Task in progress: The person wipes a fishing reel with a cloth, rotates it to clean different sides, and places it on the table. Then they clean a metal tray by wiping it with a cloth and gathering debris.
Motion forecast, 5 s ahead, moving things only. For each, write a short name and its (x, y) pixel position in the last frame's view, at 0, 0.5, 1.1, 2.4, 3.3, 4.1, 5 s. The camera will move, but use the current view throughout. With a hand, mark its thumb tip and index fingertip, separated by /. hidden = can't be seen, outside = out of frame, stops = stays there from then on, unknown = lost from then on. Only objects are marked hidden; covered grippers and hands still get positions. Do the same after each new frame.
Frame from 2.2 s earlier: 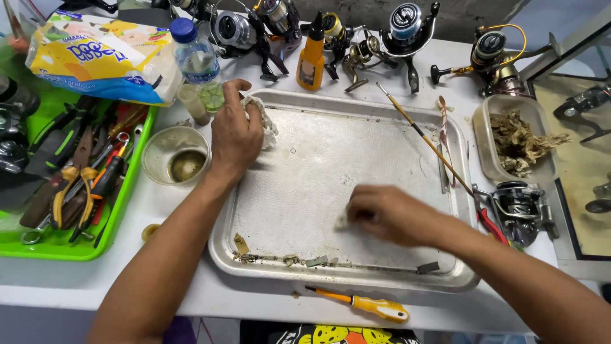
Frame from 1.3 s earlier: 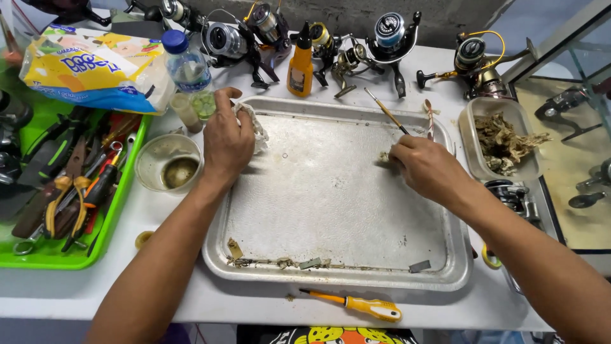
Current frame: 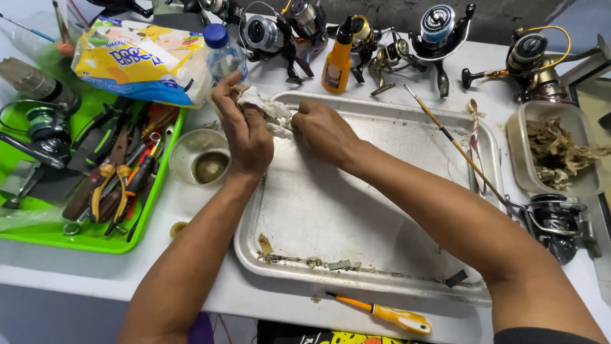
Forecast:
small dirty cloth wad: (292, 125) (272, 204) (323, 130) (423, 275) (360, 264) (264, 242) (263, 225)
crumpled white tissue: (268, 111) (266, 110) (276, 114) (283, 117) stops
bunch of debris scraps: (307, 261) (307, 261) (307, 261) (307, 261) (313, 262) (260, 247) (261, 251)
left hand: (242, 101)/(235, 71) (241, 102)/(232, 71) (262, 102)/(252, 73) (267, 103)/(267, 84) stops
right hand: (300, 128)/(299, 132) (280, 205)/(274, 203) (334, 136)/(333, 137) (432, 282)/(432, 283) (363, 273)/(374, 275) (282, 241)/(270, 242) (280, 220)/(274, 220)

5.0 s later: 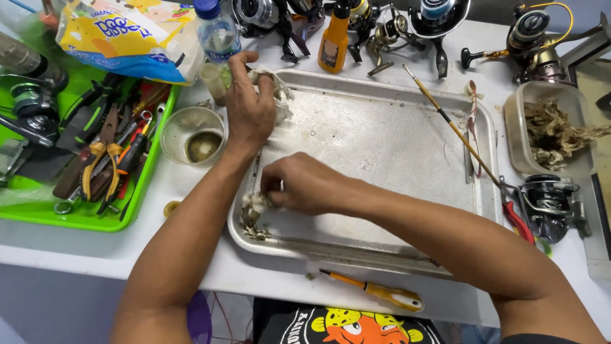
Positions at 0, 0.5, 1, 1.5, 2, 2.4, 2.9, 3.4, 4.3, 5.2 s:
small dirty cloth wad: (256, 204) (243, 215) (257, 156) (247, 216) (243, 227) (241, 228) (244, 235) (285, 221) (585, 115) (513, 113)
bunch of debris scraps: (253, 229) (249, 228) (252, 227) (248, 228) (246, 234) (245, 237) (248, 239) (284, 226) (575, 121) hidden
right hand: (273, 199)/(267, 199) (252, 204)/(250, 204) (257, 158)/(272, 166) (256, 218)/(245, 215) (250, 233)/(242, 220) (239, 228)/(247, 224) (254, 235)/(251, 227) (295, 222)/(291, 225) (589, 118)/(597, 112) unknown

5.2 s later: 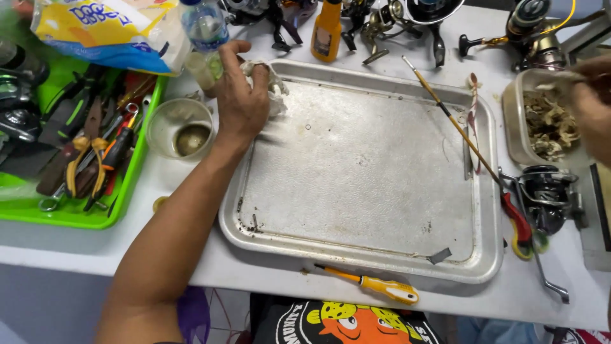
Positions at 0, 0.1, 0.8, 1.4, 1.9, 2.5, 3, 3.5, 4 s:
small dirty cloth wad: (516, 103) (508, 103) hidden hidden (251, 220) (243, 230) (257, 229) (256, 217) (270, 228)

